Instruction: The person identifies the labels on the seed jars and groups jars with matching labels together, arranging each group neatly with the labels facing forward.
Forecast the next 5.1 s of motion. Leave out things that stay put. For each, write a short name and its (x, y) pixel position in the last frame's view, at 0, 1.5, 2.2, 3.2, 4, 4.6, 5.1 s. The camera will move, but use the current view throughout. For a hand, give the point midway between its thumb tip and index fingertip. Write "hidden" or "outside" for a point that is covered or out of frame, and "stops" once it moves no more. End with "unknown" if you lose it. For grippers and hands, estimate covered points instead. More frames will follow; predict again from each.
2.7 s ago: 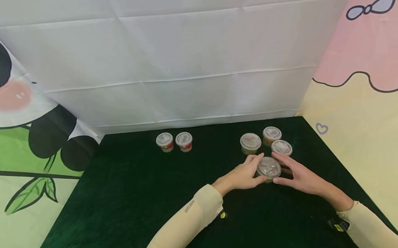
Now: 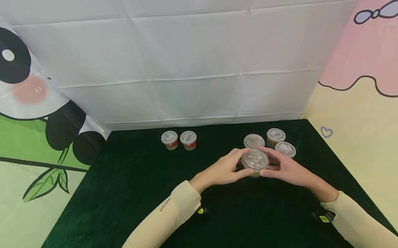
clear seed jar with yellow label: (255, 163) (215, 151) (214, 150) (213, 150) (212, 150) (212, 146) (210, 147)
left hand: (245, 159) (203, 145) (200, 139) (199, 141) (200, 142) (197, 140) (197, 141)
right hand: (253, 159) (217, 143) (215, 145) (211, 148) (211, 145) (213, 140) (212, 142)

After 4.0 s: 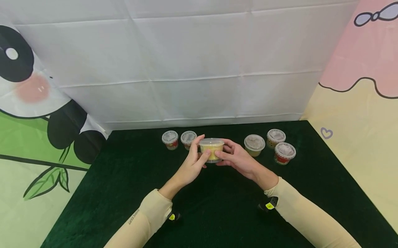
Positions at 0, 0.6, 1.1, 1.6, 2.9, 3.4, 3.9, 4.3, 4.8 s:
clear seed jar with yellow label: (212, 150) (212, 146) (211, 147) (209, 149) (209, 149) (209, 150) (206, 150) (205, 150) (201, 149)
left hand: (201, 142) (197, 139) (197, 140) (195, 139) (195, 140) (194, 141) (191, 141) (190, 141) (187, 141)

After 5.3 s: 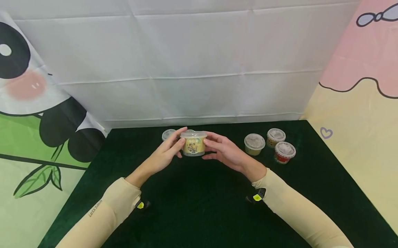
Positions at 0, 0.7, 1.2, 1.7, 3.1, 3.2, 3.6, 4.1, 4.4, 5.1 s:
clear seed jar with yellow label: (193, 143) (177, 147) (170, 155) (167, 158) stops
left hand: (180, 133) (163, 139) (157, 150) (154, 152) (155, 153) (155, 153) (155, 153) (155, 153) (155, 153) (163, 148)
right hand: (197, 137) (179, 138) (171, 150) (168, 154) (165, 155) (165, 155) (165, 155) (165, 155) (165, 155) (176, 154)

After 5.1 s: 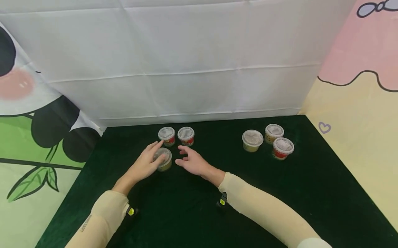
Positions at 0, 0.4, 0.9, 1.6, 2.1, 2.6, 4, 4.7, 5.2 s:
left hand: (159, 147) (182, 141) (213, 139) (237, 135) (242, 132) (240, 135) stops
right hand: (172, 153) (195, 140) (228, 133) (250, 137) stops

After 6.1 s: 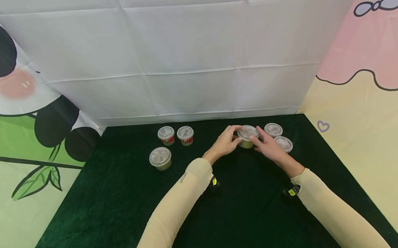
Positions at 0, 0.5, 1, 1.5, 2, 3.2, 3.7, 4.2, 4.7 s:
clear seed jar with yellow label: (248, 136) (243, 134) (238, 133) (232, 134) (223, 138) (214, 141) stops
left hand: (235, 132) (231, 129) (225, 129) (219, 130) (210, 133) (201, 136) stops
right hand: (248, 130) (244, 126) (239, 126) (232, 128) (223, 131) (217, 133) (216, 134) stops

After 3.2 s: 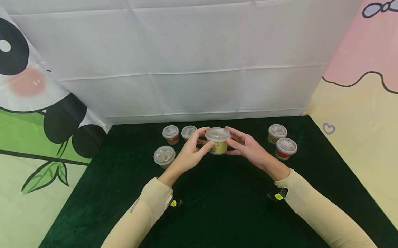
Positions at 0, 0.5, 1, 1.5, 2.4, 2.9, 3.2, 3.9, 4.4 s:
clear seed jar with yellow label: (218, 141) (217, 141) (216, 141) (217, 142) (215, 142) (215, 142) (213, 142) (210, 143) (207, 145)
left hand: (205, 135) (205, 136) (204, 136) (206, 137) (202, 134) (202, 133) (200, 132) (197, 134) (194, 135)
right hand: (221, 133) (221, 134) (219, 134) (218, 134) (217, 133) (217, 133) (216, 134) (214, 135) (211, 136)

